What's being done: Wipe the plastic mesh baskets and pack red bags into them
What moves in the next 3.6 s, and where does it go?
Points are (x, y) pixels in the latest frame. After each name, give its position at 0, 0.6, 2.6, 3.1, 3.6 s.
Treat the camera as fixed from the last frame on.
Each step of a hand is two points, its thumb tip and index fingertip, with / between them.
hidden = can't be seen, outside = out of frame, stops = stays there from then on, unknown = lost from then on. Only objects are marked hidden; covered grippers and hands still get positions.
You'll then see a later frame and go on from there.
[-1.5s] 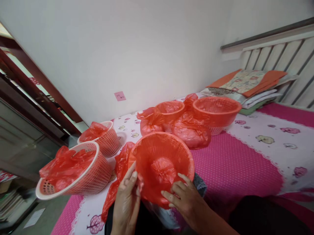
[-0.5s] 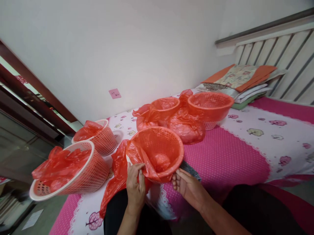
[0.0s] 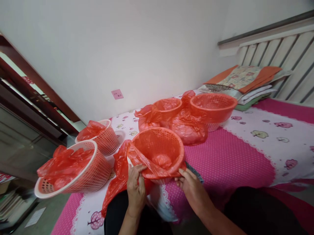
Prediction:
pale pink mesh basket: (157, 155) (154, 159) (166, 158) (164, 157) (162, 157)
red plastic liner bag: (156, 154) (153, 155) hidden hidden (115, 176)
left hand: (140, 173)/(146, 168) (153, 173)/(148, 162) unknown
right hand: (177, 169)/(177, 173) (173, 152)/(175, 160) (170, 176)/(165, 170) (172, 177)/(169, 176) (172, 177)/(168, 176)

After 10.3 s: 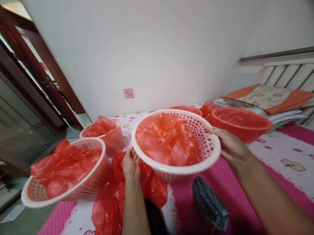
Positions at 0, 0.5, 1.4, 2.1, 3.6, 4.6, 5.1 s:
pale pink mesh basket: (175, 145) (137, 123) (138, 134) stops
filled red plastic bag: (168, 140) (134, 115) (135, 127) stops
pale pink mesh basket: (186, 110) (186, 110) (186, 110) (189, 124) (281, 166) outside hidden
red plastic liner bag: (186, 109) (186, 109) (186, 109) (192, 120) (241, 155) (226, 160) (231, 159)
right hand: (203, 130)/(199, 130) (156, 119)/(156, 119) (161, 129)/(162, 132) (194, 131)/(197, 134) (221, 175)/(217, 170) (222, 164)/(218, 161) (219, 169)/(217, 169)

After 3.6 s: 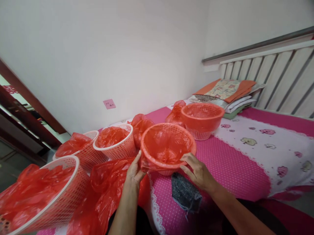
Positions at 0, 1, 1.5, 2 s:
pale pink mesh basket: (168, 149) (162, 152) stops
red plastic liner bag: (168, 146) (164, 151) (164, 150) (163, 148)
right hand: (182, 165)/(179, 162) (187, 155)/(185, 153) (184, 160)/(183, 160) (173, 170)/(170, 177)

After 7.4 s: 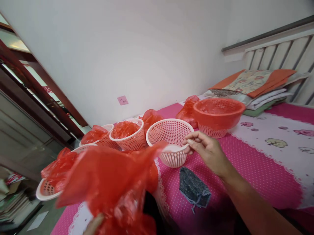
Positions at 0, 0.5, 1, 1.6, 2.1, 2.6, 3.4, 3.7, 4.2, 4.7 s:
filled red plastic bag: (151, 119) (151, 119) (151, 119) (151, 119) (153, 115) (155, 113) (171, 117) (172, 126) (167, 131) (163, 130)
right hand: (187, 141)/(186, 140) (182, 145)/(180, 146) (177, 156)/(179, 157) (172, 160)/(176, 158) (170, 160)/(175, 159) (169, 160)/(175, 159) (170, 158)/(176, 157) (171, 156)/(178, 158) (172, 156)/(177, 158) (183, 134)/(184, 122)

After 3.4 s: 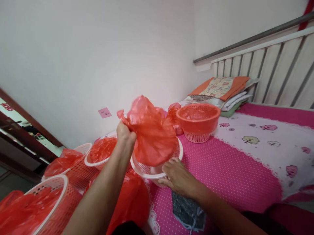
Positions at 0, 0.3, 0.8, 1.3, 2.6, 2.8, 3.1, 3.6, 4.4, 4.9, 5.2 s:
pale pink mesh basket: (157, 160) (159, 160) (158, 160) (155, 163) (155, 160) (155, 161) (157, 161) (161, 158) (72, 120) (18, 140) outside
filled red plastic bag: (152, 133) (153, 143) (151, 147) (145, 148) (151, 160) (155, 160) (155, 162) (158, 162) (56, 133) (1, 155) (2, 164)
left hand: (126, 113)/(128, 113) (129, 132)/(133, 131) (149, 159)/(141, 148) (142, 155)/(122, 148) (142, 159)/(145, 155) (143, 159)/(145, 156) (141, 160)/(140, 153) unknown
right hand: (157, 180)/(165, 176) (158, 178)/(167, 176) (160, 177)/(166, 176) (168, 148)/(168, 134) (155, 157)/(153, 153) (172, 151)/(173, 145) (177, 156)/(182, 158) (180, 161)/(182, 158) (110, 125)/(114, 124) (54, 136)/(67, 136) (49, 155)/(59, 154)

